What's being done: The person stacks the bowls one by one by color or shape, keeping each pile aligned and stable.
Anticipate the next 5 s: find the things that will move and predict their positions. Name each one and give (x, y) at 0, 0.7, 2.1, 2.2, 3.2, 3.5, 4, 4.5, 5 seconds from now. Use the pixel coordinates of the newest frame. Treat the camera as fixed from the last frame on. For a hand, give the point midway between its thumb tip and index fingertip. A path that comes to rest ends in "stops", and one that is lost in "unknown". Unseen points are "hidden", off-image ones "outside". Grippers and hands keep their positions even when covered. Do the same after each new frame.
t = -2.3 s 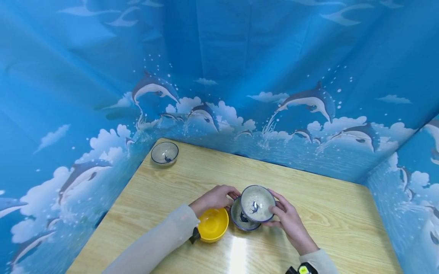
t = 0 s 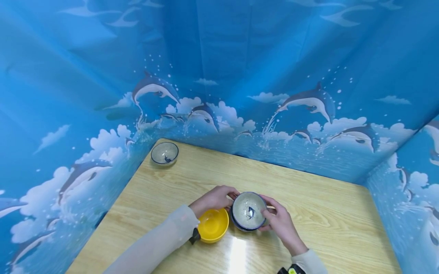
left hand: (236, 202) (235, 202) (237, 199) (236, 199) (227, 190) (214, 180) (196, 168) (182, 165) (169, 160)

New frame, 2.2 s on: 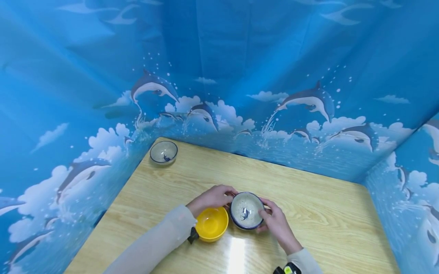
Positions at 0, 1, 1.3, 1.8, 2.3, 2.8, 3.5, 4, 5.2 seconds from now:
blue-rimmed ceramic bowl: (163, 152) (163, 152) (163, 152) (163, 152) (163, 152) (163, 152) (164, 153) (164, 153) (181, 159)
left hand: (236, 198) (226, 189) (213, 179) (195, 167) (181, 164) (168, 159) (155, 155) (152, 155) (169, 160)

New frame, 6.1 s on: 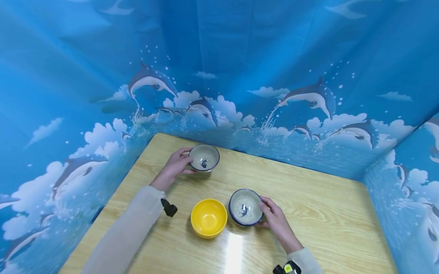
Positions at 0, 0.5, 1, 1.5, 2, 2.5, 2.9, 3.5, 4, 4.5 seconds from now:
blue-rimmed ceramic bowl: (204, 158) (214, 164) (221, 167) (224, 172) (229, 175) (232, 178) (235, 178) (236, 179) (239, 182) (244, 188)
left hand: (191, 154) (203, 157) (209, 160) (213, 164) (218, 168) (221, 171) (224, 170) (225, 171) (228, 174) (233, 178)

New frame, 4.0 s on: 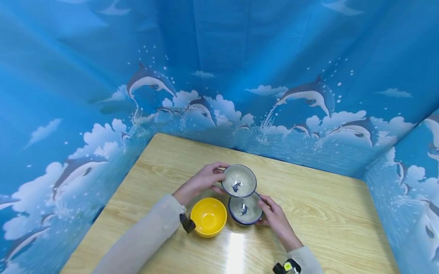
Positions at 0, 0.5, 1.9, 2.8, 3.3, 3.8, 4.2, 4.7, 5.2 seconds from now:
blue-rimmed ceramic bowl: (239, 181) (243, 187) (246, 198) (246, 201) stops
left hand: (228, 173) (232, 177) (238, 186) (239, 189) (238, 190) (238, 191) (237, 189) (227, 187) (220, 194)

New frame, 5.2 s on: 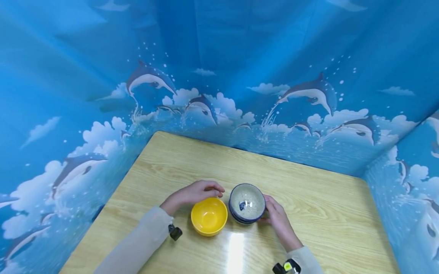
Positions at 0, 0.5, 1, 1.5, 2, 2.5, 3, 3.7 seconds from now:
blue-rimmed ceramic bowl: (246, 220) (246, 220) (246, 220) (246, 220) (246, 220) (246, 221) (247, 221) (257, 226)
blue-rimmed ceramic bowl: (247, 202) (247, 202) (247, 202) (247, 202) (247, 202) (247, 202) (249, 203) (260, 208)
blue-rimmed ceramic bowl: (246, 223) (246, 223) (246, 223) (246, 223) (246, 223) (245, 224) (246, 224) (255, 229)
yellow bowl: (209, 216) (209, 216) (209, 216) (209, 216) (209, 216) (209, 215) (208, 211) (218, 203)
left hand: (221, 193) (218, 196) (215, 197) (215, 199) (213, 198) (210, 201) (209, 197) (213, 190)
right hand: (262, 197) (261, 194) (256, 194) (255, 194) (257, 195) (256, 199) (257, 202) (268, 208)

